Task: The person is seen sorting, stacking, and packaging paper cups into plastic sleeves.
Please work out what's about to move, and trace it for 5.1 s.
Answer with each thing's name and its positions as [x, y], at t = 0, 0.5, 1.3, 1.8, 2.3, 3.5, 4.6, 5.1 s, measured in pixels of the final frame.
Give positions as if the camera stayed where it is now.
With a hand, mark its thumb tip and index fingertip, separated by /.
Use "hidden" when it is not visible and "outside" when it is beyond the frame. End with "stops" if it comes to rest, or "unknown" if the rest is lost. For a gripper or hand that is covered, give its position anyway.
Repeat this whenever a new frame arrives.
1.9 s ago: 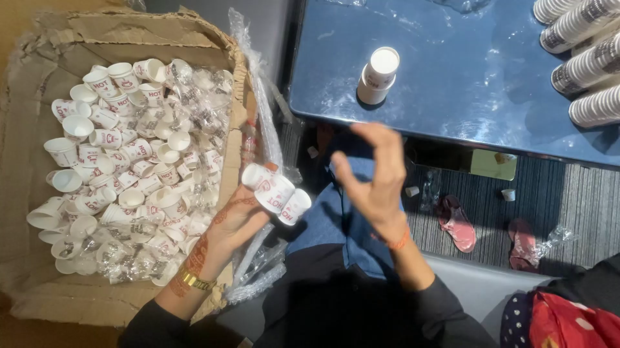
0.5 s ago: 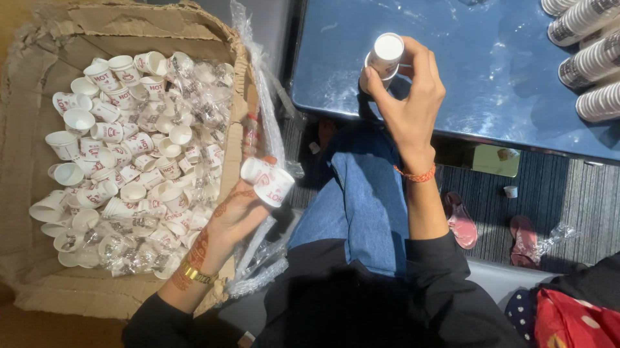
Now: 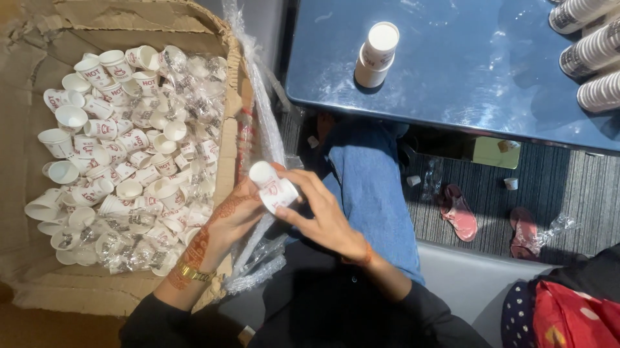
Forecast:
white paper cup with red print: [279, 195] [333, 185] [341, 187] [343, 188] [410, 52] [373, 46] stops
white paper cup with red print: [263, 176] [286, 173] [330, 37] [370, 39] [374, 38] hidden hidden hidden
white paper cup with red print: hidden hidden hidden hidden hidden hidden [84, 143] [94, 104]
left hand: [277, 192]/[281, 170] [258, 164]/[296, 156] [346, 65]/[332, 22] [383, 64]/[364, 23] [380, 69]/[367, 28] [126, 146]/[61, 137] [115, 152]/[69, 131] [130, 126]/[77, 89]
right hand: [279, 210]/[284, 172] [324, 197]/[331, 173] [332, 191]/[342, 177] [334, 189]/[340, 178] [388, 67]/[415, 26] [354, 86]/[377, 64] [353, 80]/[372, 56] [352, 78]/[369, 54]

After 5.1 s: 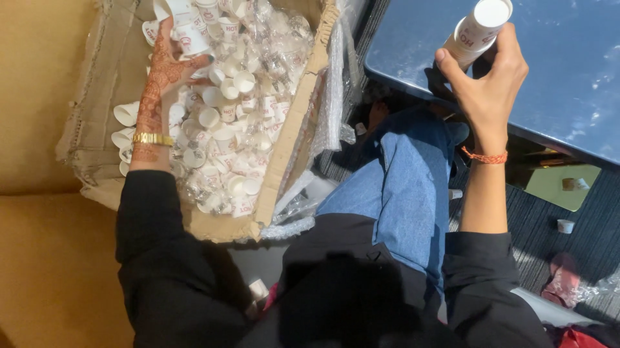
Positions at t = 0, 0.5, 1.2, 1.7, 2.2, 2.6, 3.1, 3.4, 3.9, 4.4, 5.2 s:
white paper cup with red print: [174, 10] [378, 116] [538, 28] [493, 26] [493, 26] hidden hidden hidden hidden hidden hidden
white paper cup with red print: [192, 39] [361, 152] [379, 138] [376, 136] [447, 103] [493, 19] [493, 28] [493, 28] [493, 28] hidden hidden
white paper cup with red print: hidden [342, 165] [371, 165] [366, 162] [365, 147] [370, 161] [369, 143] [388, 142] [438, 126] [507, 20] [494, 17]
left hand: [216, 66]/[181, 22] [355, 185]/[371, 123] [365, 163]/[386, 114] [363, 157]/[384, 109] [370, 145]/[378, 131] [368, 168]/[382, 136] [367, 160]/[374, 113] [370, 163]/[381, 120] [367, 149]/[369, 119] [366, 149]/[371, 118] [365, 142]/[371, 119]
right hand: [447, 58]/[475, 35] [448, 123]/[474, 96] [510, 44]/[577, 4] [449, 90]/[498, 60] [431, 112]/[474, 79] [468, 36]/outside [371, 149]/[383, 126] [391, 147]/[395, 129] [433, 138]/[459, 117] [480, 41]/[549, 7] [378, 138]/[397, 107]

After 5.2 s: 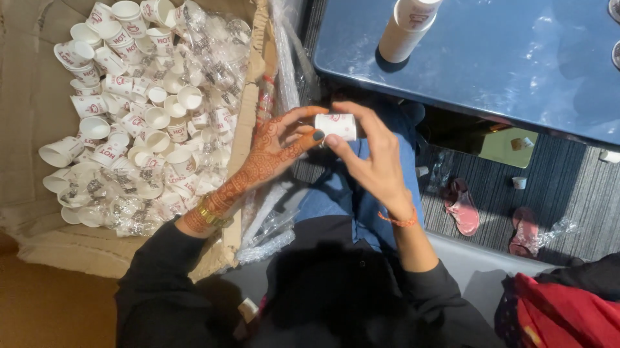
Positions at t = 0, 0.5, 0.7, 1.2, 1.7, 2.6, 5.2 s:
white paper cup with red print: [335, 128] [318, 100] outside outside outside hidden hidden
white paper cup with red print: hidden [370, 139] [363, 139] [365, 137] outside hidden hidden
left hand: [319, 139]/[322, 114] [319, 122]/[312, 84] [363, 33]/outside [419, 30]/outside [419, 28]/outside [152, 68]/[132, 55] unknown
right hand: [331, 135]/[344, 100] [361, 141]/[381, 129] [354, 146]/[374, 124] [355, 144]/[381, 126] outside [372, 46]/outside [390, 49]/[416, 4]

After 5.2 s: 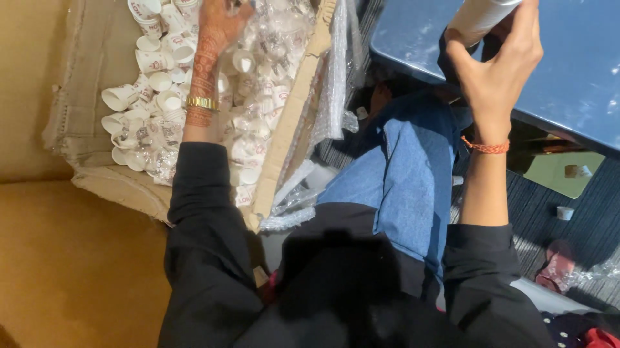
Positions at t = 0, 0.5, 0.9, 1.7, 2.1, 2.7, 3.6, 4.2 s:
stack of white paper cups: [479, 17] [479, 17] [479, 17] [479, 17] [479, 17] [479, 17] [479, 17] outside
clear plastic sleeve: hidden hidden hidden [434, 41] [546, 190] outside [478, 7] outside
right hand: [461, 44]/outside [464, 43]/outside [463, 41]/[506, 1] [488, 83]/[495, 70] [489, 120]/[465, 74] outside [490, 27]/[510, 5] [462, 20]/outside

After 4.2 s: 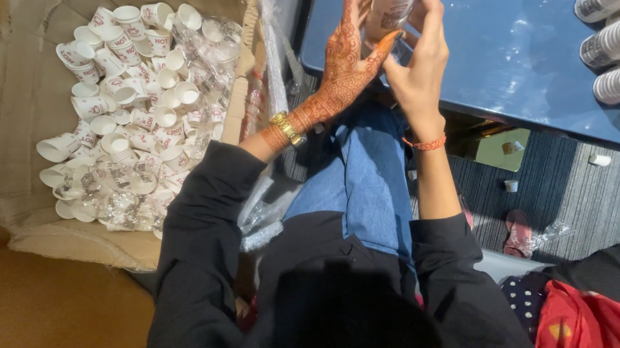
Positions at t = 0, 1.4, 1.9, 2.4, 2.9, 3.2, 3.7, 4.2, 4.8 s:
stack of white paper cups: [387, 19] [392, 29] [399, 36] [403, 33] [397, 42] [378, 43] [381, 43] [385, 44] [384, 47]
clear plastic sleeve: [387, 21] [392, 29] [401, 40] [404, 40] [401, 48] [381, 48] stops
left hand: [397, 37]/outside [373, 61]/[369, 16] [394, 64]/[383, 42] [393, 82]/[388, 67] [388, 62]/[389, 34] [379, 63]/[386, 25] [366, 59]/[371, 25] [383, 69]/[379, 34] [362, 57]/[361, 37]
right hand: [377, 41]/outside [374, 50]/[406, 11] [408, 55]/[422, 24] [414, 41]/[430, 48] [416, 51]/[428, 45] [397, 70]/[401, 52] [383, 66]/[398, 63] [391, 58]/[406, 57] [380, 78]/[406, 48]

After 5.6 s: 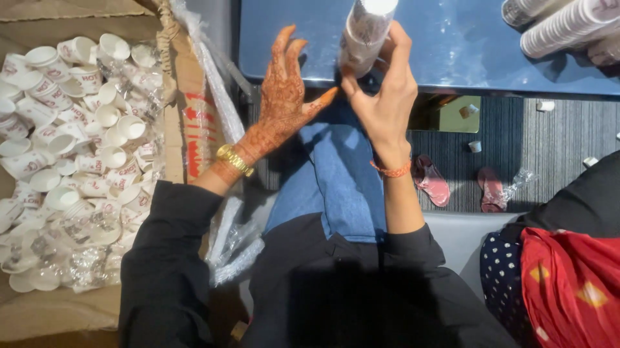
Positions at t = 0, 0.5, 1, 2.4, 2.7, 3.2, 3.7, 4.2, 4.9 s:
stack of white paper cups: [366, 35] outside outside hidden hidden hidden hidden hidden hidden
clear plastic sleeve: [366, 35] outside outside hidden hidden hidden hidden hidden hidden
left hand: [329, 89]/[305, 44] [333, 96]/[320, 51] [449, 29]/outside outside outside unknown
right hand: [344, 67]/[388, 21] [411, 29]/outside [441, 29]/outside [461, 26]/[473, 4] [459, 27]/[469, 6] [460, 28]/[468, 8] [463, 28]/[468, 11] [440, 60]/[432, 41] [440, 62]/[426, 67]

